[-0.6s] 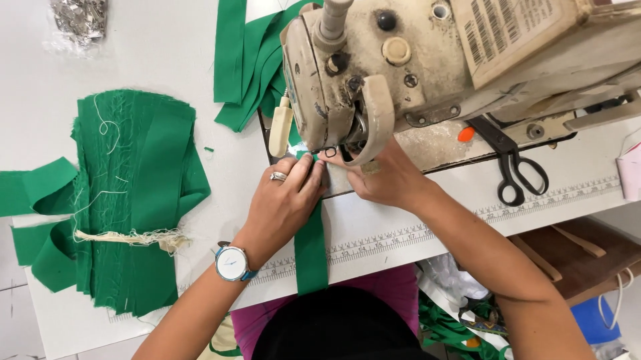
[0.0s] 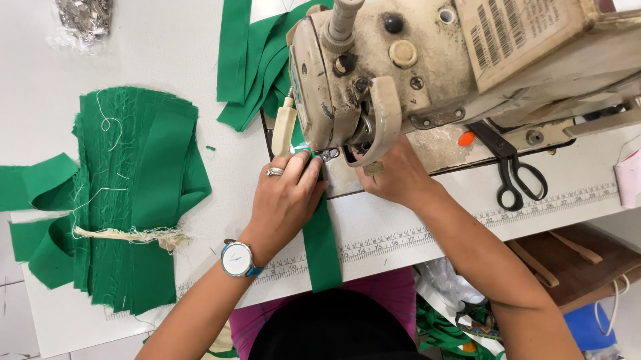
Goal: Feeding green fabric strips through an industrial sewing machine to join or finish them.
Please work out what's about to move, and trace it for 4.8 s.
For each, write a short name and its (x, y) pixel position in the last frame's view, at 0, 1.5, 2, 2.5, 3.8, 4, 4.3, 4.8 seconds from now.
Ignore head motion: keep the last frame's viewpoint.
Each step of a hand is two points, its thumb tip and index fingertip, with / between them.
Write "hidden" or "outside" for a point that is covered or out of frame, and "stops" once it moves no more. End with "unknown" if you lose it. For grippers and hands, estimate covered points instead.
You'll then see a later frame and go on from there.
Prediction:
green fabric strip: (319, 232) (323, 227) (313, 219) (312, 216) (324, 210) (324, 212) (320, 200) (312, 191)
left hand: (323, 180)/(320, 158) (322, 170)/(322, 155) (329, 205)/(331, 196) (324, 216)/(328, 208) (325, 181)/(331, 174) (328, 185)/(333, 178) (331, 203)/(337, 192) (333, 225)/(337, 213)
right hand: (356, 155)/(344, 152) (361, 158)/(353, 154) (362, 181)/(337, 170) (352, 193)/(326, 183) (366, 186)/(335, 172) (371, 184)/(340, 171) (362, 188)/(332, 175) (353, 195)/(325, 189)

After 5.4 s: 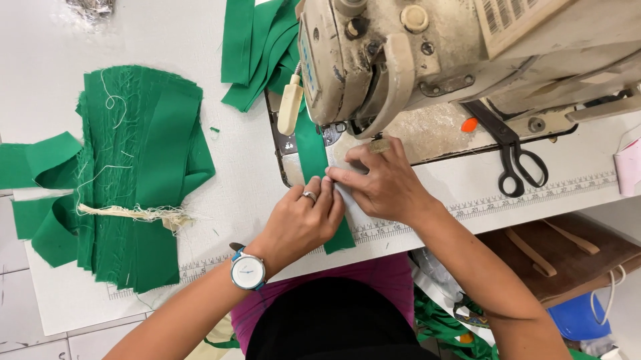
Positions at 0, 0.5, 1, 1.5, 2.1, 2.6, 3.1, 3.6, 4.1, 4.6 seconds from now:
green fabric strip: (316, 170) (316, 153) (310, 134) (310, 148) (311, 148) (307, 131) (310, 135) (311, 135) (310, 120) (307, 110)
left hand: (333, 200)/(339, 190) (332, 171)/(334, 161) (332, 164)/(338, 156) (329, 188)/(338, 181) (330, 184)/(335, 176) (322, 163)/(327, 158) (323, 173)/(328, 165) (323, 178)/(327, 167) (318, 163)/(326, 143) (306, 148)/(303, 129)
right hand: (351, 179)/(328, 171) (361, 172)/(333, 160) (370, 169)/(342, 157) (361, 174)/(335, 162) (355, 174)/(328, 162) (361, 174)/(333, 157) (358, 176)/(328, 158) (356, 176)/(328, 161) (363, 173)/(335, 150) (360, 212)/(342, 209)

